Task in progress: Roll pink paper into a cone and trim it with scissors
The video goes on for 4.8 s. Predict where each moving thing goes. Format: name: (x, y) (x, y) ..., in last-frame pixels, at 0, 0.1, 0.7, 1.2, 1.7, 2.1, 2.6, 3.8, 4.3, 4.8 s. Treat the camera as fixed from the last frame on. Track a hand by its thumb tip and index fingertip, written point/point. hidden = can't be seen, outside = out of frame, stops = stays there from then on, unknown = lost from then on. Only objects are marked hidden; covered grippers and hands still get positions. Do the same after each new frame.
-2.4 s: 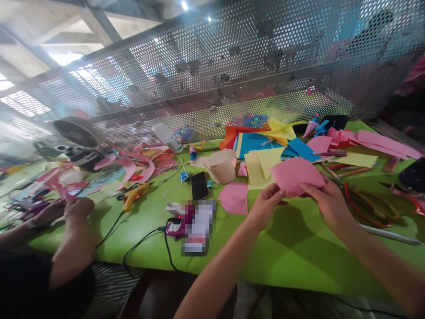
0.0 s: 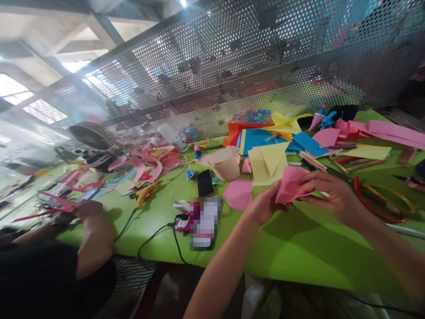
pink paper piece: (291, 184) (292, 185) (299, 182) (305, 180) (306, 179) (304, 179) (301, 181) (300, 179) (303, 181) (305, 181)
left hand: (281, 180)/(292, 187) (285, 184)/(291, 183) (293, 185)/(288, 188) (293, 185)/(294, 187) (288, 185)/(295, 181) (293, 188)/(295, 179) (284, 182)/(295, 179) (292, 187)/(292, 187) (296, 189)/(297, 186) (297, 192)/(296, 185)
right hand: (301, 197)/(298, 196) (301, 197)/(299, 196) (301, 192)/(298, 190) (305, 183)/(312, 185) (309, 180)/(317, 183) (307, 181)/(314, 183) (308, 183)/(314, 184) (308, 183)/(313, 185) (307, 179)/(310, 169) (306, 180)/(310, 179)

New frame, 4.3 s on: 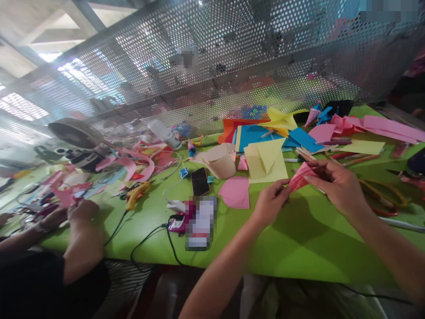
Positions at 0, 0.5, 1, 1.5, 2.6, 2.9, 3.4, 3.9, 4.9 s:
pink paper piece: (300, 177) (302, 178) (303, 177) (305, 175) (302, 176) (306, 175) (307, 172) (308, 171) (304, 176)
left hand: (293, 186)/(293, 182) (294, 189)/(293, 182) (289, 183)/(290, 194) (287, 183)/(289, 195) (288, 187)/(290, 190) (289, 189)/(291, 192) (284, 179)/(289, 190) (286, 182)/(286, 190) (292, 188)/(289, 195)
right hand: (304, 175)/(307, 165) (303, 176)/(307, 175) (310, 171)/(316, 177) (314, 170)/(316, 175) (308, 176)/(316, 183) (311, 173)/(319, 180) unknown

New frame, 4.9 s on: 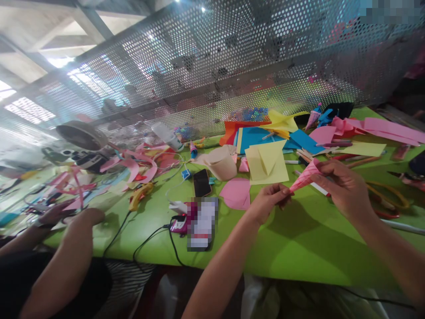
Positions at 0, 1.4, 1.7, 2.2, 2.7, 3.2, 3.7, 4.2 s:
pink paper piece: (305, 177) (298, 185) (298, 184) (306, 177) (306, 177) (295, 187) (292, 193) (292, 189)
left hand: (292, 190)/(289, 196) (300, 194)/(299, 189) (300, 194)/(298, 191) (289, 185)/(289, 200) (292, 188)/(294, 192) (304, 202)/(300, 187) (305, 202)/(304, 194) (305, 198)/(299, 196)
right hand: (312, 177)/(316, 179) (298, 190)/(300, 193) (299, 188)/(301, 192) (311, 177)/(317, 179) (311, 177)/(319, 180) (295, 193)/(298, 196) (292, 199)/(293, 203) (310, 182)/(308, 179)

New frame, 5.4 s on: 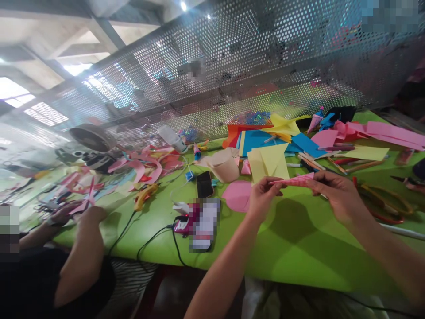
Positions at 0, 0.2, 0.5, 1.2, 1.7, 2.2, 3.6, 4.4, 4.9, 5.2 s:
pink paper piece: (298, 182) (293, 181) (286, 184) (282, 188) (290, 185) (295, 182) (296, 181) (298, 179) stops
left hand: (283, 182)/(281, 181) (281, 181)/(282, 176) (285, 182)/(288, 180) (273, 180)/(280, 181) (269, 177)/(276, 179) (279, 183)/(277, 190) (283, 188)/(283, 196) (284, 187)/(280, 189) (277, 181)/(276, 181) (280, 184)/(276, 183)
right hand: (307, 181)/(310, 183) (303, 183)/(306, 185) (291, 190)/(294, 193) (288, 194)/(290, 197) (296, 188)/(300, 193) (304, 184)/(309, 188) (306, 183)/(309, 187) (308, 179)/(310, 182) (310, 176)/(313, 180) (310, 176)/(312, 179)

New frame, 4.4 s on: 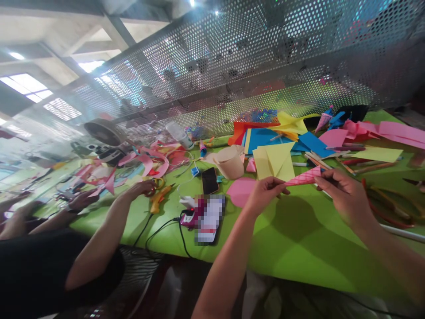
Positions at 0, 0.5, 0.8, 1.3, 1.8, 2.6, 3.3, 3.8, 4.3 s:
pink paper piece: (305, 178) (306, 176) (307, 176) (307, 176) (304, 178) (295, 181) (296, 181) (297, 177) (298, 173)
left hand: (290, 186)/(286, 187) (283, 179)/(282, 179) (286, 182)/(282, 181) (287, 183)/(282, 183) (286, 183)/(289, 182) (280, 177)/(286, 172) (284, 180)/(284, 178) (288, 180)/(286, 174) (291, 185)/(283, 189)
right hand: (315, 179)/(316, 181) (317, 175)/(320, 179) (317, 175)/(319, 178) (318, 175)/(318, 178) (317, 177)/(314, 180) (307, 184)/(309, 185) (305, 185)/(305, 183) (308, 183)/(311, 178) (315, 181)/(315, 175)

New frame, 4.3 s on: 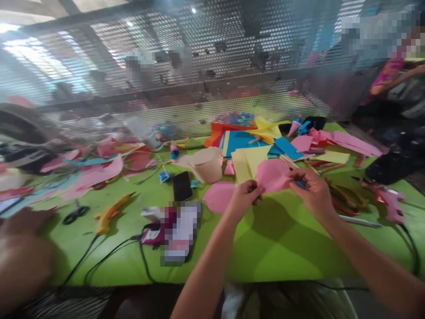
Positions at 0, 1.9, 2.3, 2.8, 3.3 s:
pink paper piece: (274, 175) (280, 209) (279, 207) (278, 209) (277, 212)
pink hot glue gun: (390, 203) (348, 230) (328, 225) (319, 217) (311, 214)
left hand: (268, 187)/(261, 192) (267, 222)/(276, 213) (273, 231)/(279, 225) (275, 237)/(283, 231) (266, 206)/(274, 205)
right hand: (289, 182)/(288, 177) (351, 242)/(344, 234) (329, 235)/(322, 225) (318, 229)/(315, 223) (312, 223)/(319, 236)

